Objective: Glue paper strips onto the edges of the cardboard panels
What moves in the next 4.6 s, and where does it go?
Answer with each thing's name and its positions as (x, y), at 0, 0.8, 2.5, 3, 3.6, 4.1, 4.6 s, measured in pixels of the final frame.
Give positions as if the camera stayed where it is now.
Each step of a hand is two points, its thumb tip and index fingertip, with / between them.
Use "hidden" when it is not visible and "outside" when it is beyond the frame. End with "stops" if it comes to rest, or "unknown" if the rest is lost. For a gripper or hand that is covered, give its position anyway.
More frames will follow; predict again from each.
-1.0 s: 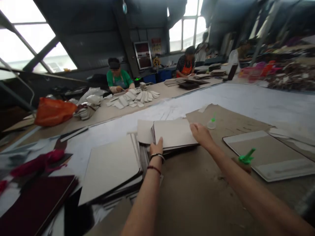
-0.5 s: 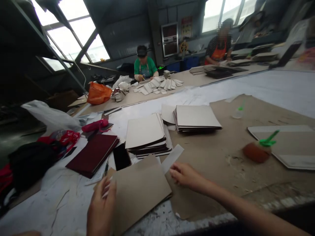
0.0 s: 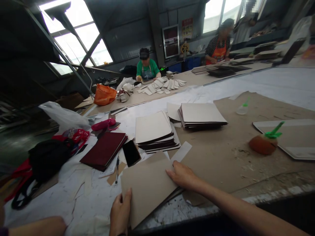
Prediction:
stack of brown cardboard panels: (149, 186) (194, 151) (215, 171) stops
amber glue bottle with green nozzle: (263, 144) (263, 144) (263, 144) (263, 144) (266, 174) (247, 192) (239, 166)
left hand: (130, 186)/(131, 191) (178, 162)/(170, 156) unknown
right hand: (168, 169)/(172, 170) (226, 149)/(229, 141) unknown

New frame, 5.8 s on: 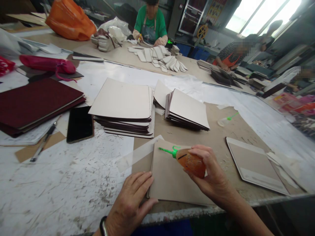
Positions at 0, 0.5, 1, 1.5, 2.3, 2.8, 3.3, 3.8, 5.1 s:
amber glue bottle with green nozzle: (191, 162) (194, 178) (202, 208) (211, 218) outside outside (254, 181) (268, 203) outside
left hand: (152, 196)/(154, 179) (153, 197)/(154, 182) (153, 199)/(153, 184) (153, 199)/(153, 184) (153, 199)/(155, 184) (156, 202)/(156, 182) (152, 201)/(154, 182) (155, 202)/(155, 182) (156, 204)/(155, 183)
right hand: (191, 167)/(190, 154) (195, 183)/(190, 169) (205, 213)/(194, 197) (212, 226)/(204, 207) outside/(262, 223) outside/(285, 229) (247, 185)/(253, 171) (260, 212)/(261, 189) unknown

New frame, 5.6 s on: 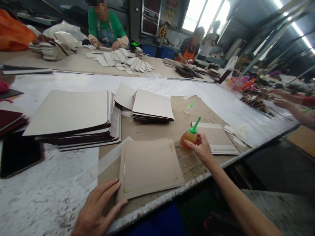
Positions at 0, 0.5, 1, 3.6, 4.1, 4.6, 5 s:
single brown cardboard panel: (151, 167) (150, 168) (150, 168) (180, 102) stops
left hand: (121, 204)/(119, 184) (122, 206)/(120, 184) (116, 208)/(116, 188) unknown
right hand: (185, 142)/(191, 135) (190, 178)/(180, 171) (187, 181)/(180, 170) (194, 104)/(192, 105) unknown

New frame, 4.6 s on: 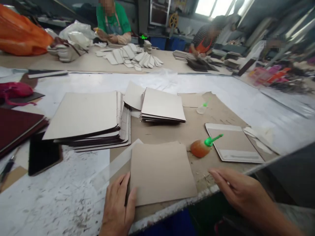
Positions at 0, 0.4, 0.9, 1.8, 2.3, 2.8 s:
amber glue bottle with green nozzle: (201, 148) (199, 146) (170, 221) (171, 176) (163, 178) (160, 173)
left hand: (133, 192)/(129, 174) (139, 206)/(129, 184) outside/(170, 199) (125, 216)/(130, 205) (123, 216)/(128, 207) (123, 217)/(128, 206)

